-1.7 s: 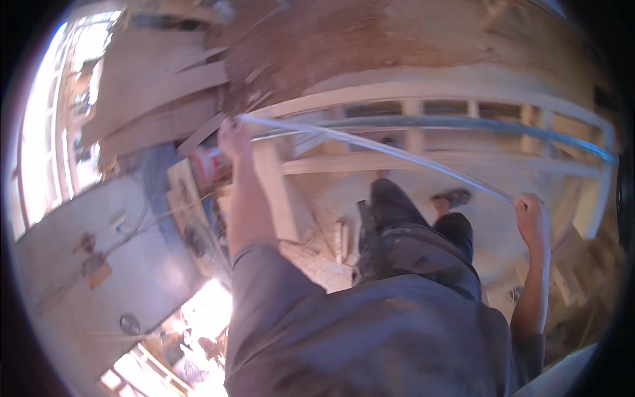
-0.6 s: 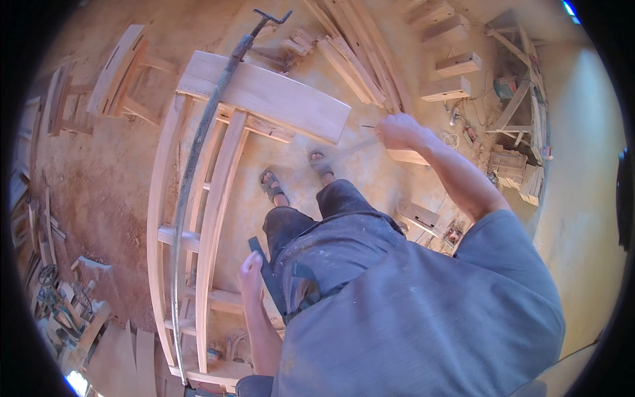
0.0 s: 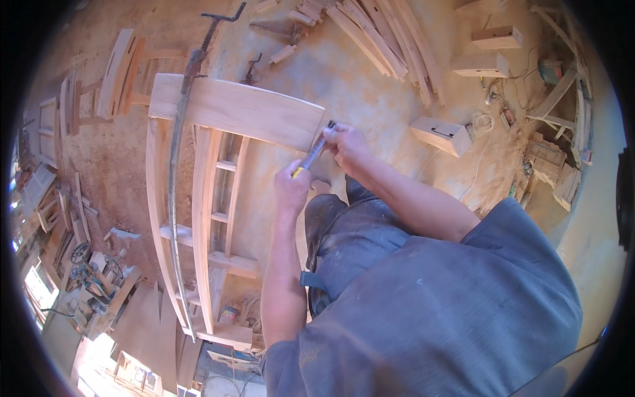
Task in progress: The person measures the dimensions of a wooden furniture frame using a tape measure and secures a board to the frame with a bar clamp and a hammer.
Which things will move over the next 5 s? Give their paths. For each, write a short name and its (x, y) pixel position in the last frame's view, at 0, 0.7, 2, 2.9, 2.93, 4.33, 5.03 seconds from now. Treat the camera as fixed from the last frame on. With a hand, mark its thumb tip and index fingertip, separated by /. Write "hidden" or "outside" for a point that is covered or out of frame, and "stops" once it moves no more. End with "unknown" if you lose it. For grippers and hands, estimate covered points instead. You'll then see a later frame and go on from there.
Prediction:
yellow tape measure: (301, 170) (268, 183) (192, 316) (187, 333) (187, 333) (187, 332) (198, 323)
left hand: (307, 170)/(302, 164) (270, 179)/(268, 184) (194, 313)/(191, 309) (187, 333)/(188, 331) (187, 333)/(188, 331) (187, 333)/(188, 332) (206, 329)/(214, 325)
right hand: (323, 135)/(322, 134) (320, 110)/(319, 109) (266, 227)/(270, 229) (251, 284)/(252, 277) (248, 286)/(249, 279) (215, 284)/(217, 276) (198, 324)/(202, 324)

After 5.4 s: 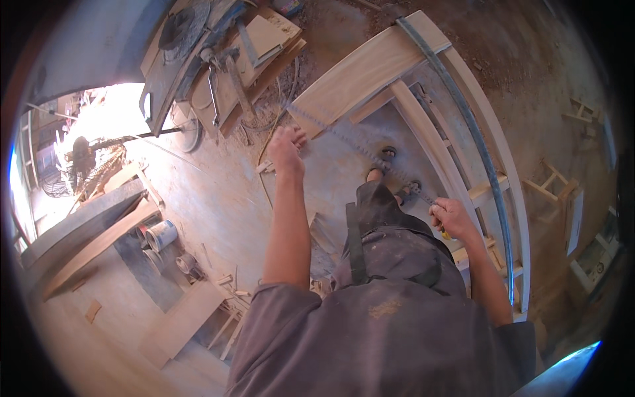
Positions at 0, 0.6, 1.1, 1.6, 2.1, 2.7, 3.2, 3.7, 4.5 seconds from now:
yellow tape measure: (442, 218) (443, 195) (454, 209) (497, 283) (514, 331) (519, 321) (519, 319) (504, 328) (464, 342)
left hand: (290, 126)/(297, 128) (287, 106)/(287, 105) (281, 104)/(279, 103) (308, 175)/(300, 171) (438, 270)/(440, 255) (440, 291)/(440, 277) (441, 292)/(442, 278) (468, 302)/(467, 291) (468, 309)/(469, 298)
right hand: (435, 207)/(434, 215) (447, 201)/(449, 208) (452, 214)/(454, 219) (496, 292)/(493, 292) (516, 328)/(515, 329) (522, 318)/(521, 318) (521, 318)/(520, 317) (505, 330)/(502, 330) (463, 344)/(463, 341)

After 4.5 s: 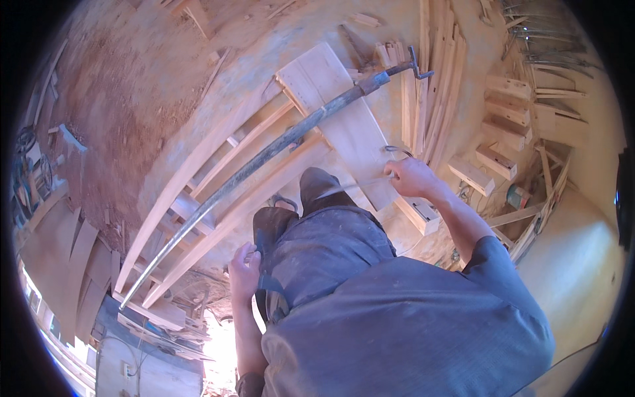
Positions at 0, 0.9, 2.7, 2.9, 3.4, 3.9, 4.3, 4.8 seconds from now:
yellow tape measure: (393, 173) (231, 312) hidden hidden hidden hidden hidden hidden
long steel bar clamp: (243, 174) (243, 174) (243, 174) (243, 174) (243, 174) (241, 167) (249, 159) (255, 162)
silver ring wrench: hidden hidden (196, 335) (183, 328) (375, 262) (436, 92) (428, 92) (389, 69)
left hand: (257, 254)/(251, 243) (230, 315)/(227, 304) (190, 335)/(191, 333) (197, 323)/(197, 320) (314, 261)/(312, 252) (291, 138)/(269, 136) (281, 143)/(264, 142) (259, 160)/(256, 157)
right hand: (396, 176)/(390, 175) (286, 160)/(278, 142) (245, 321)/(239, 313) (259, 322)/(255, 313) (359, 259)/(356, 261) (431, 105)/(430, 108) (421, 117)/(423, 123) (368, 50)/(370, 52)

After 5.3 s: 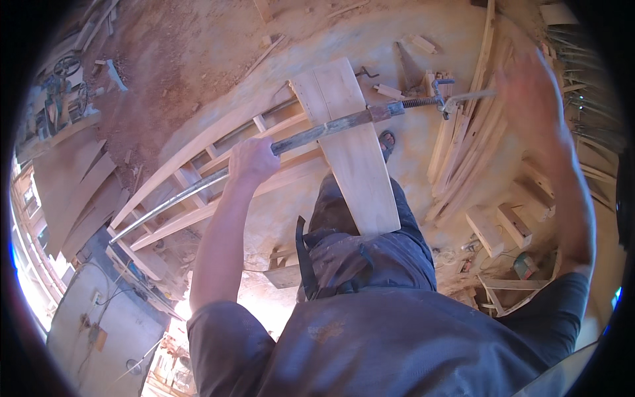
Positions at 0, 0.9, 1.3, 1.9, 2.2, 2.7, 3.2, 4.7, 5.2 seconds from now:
long steel bar clamp: (253, 159) (270, 151) (272, 149) (258, 145) (242, 148) (241, 148) (271, 147) (277, 133) (280, 138)
silver ring wrench: (476, 95) (425, 141) (429, 133) (428, 139) (448, 125) (451, 100) (471, 145) (456, 139) (452, 16)
left hand: (271, 154)/(269, 148) (272, 153)/(270, 148) (271, 152)/(272, 146) (268, 144)/(267, 141) (276, 145)/(276, 142) (284, 145)/(283, 139) (289, 144)/(284, 145) (271, 137)/(273, 130) (274, 141)/(279, 130)
right hand: (517, 91)/(510, 80) (421, 118)/(418, 117) (423, 117)/(421, 112) (423, 105)/(422, 105) (450, 99)/(448, 92) (451, 77)/(451, 72) (455, 132)/(457, 134) (460, 184)/(459, 184) outside

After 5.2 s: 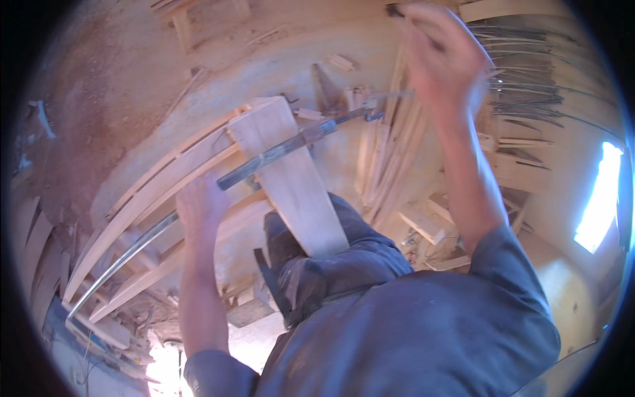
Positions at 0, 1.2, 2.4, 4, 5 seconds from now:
long steel bar clamp: (218, 186) (195, 209) (182, 182) (109, 215) (109, 215)
silver ring wrench: (399, 60) (363, 131) (374, 188) (176, 384) (127, 356)
left hand: (214, 190)/(216, 177) (204, 197)/(207, 184) (227, 178)/(226, 169) (179, 360)/(177, 358) (136, 346)/(138, 346)
right hand: (412, 31)/(410, 23) (369, 136)/(363, 155) (391, 180)/(388, 186) (194, 320)/(191, 311) (154, 346)/(153, 338)

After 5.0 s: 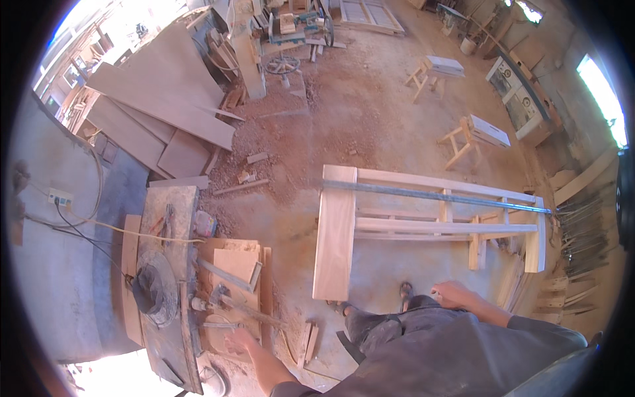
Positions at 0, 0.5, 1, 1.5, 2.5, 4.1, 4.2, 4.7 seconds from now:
yellow tape measure: hidden hidden (490, 298) (541, 237) (552, 237) (529, 224) (511, 211) (451, 158)
left hand: (234, 332)/(229, 334) (242, 348)/(243, 347) (423, 292)/(421, 286) (487, 248)/(489, 256) (515, 246)/(507, 243) (498, 220)/(490, 216) (478, 208)/(469, 204) (416, 191)/(403, 190)
right hand: (434, 298)/(431, 293) (439, 300)/(434, 295) (439, 292)/(431, 290) (495, 252)/(492, 257) (530, 269)/(529, 268) (523, 271)/(520, 275) (498, 268)/(493, 269) (456, 283)/(453, 283)

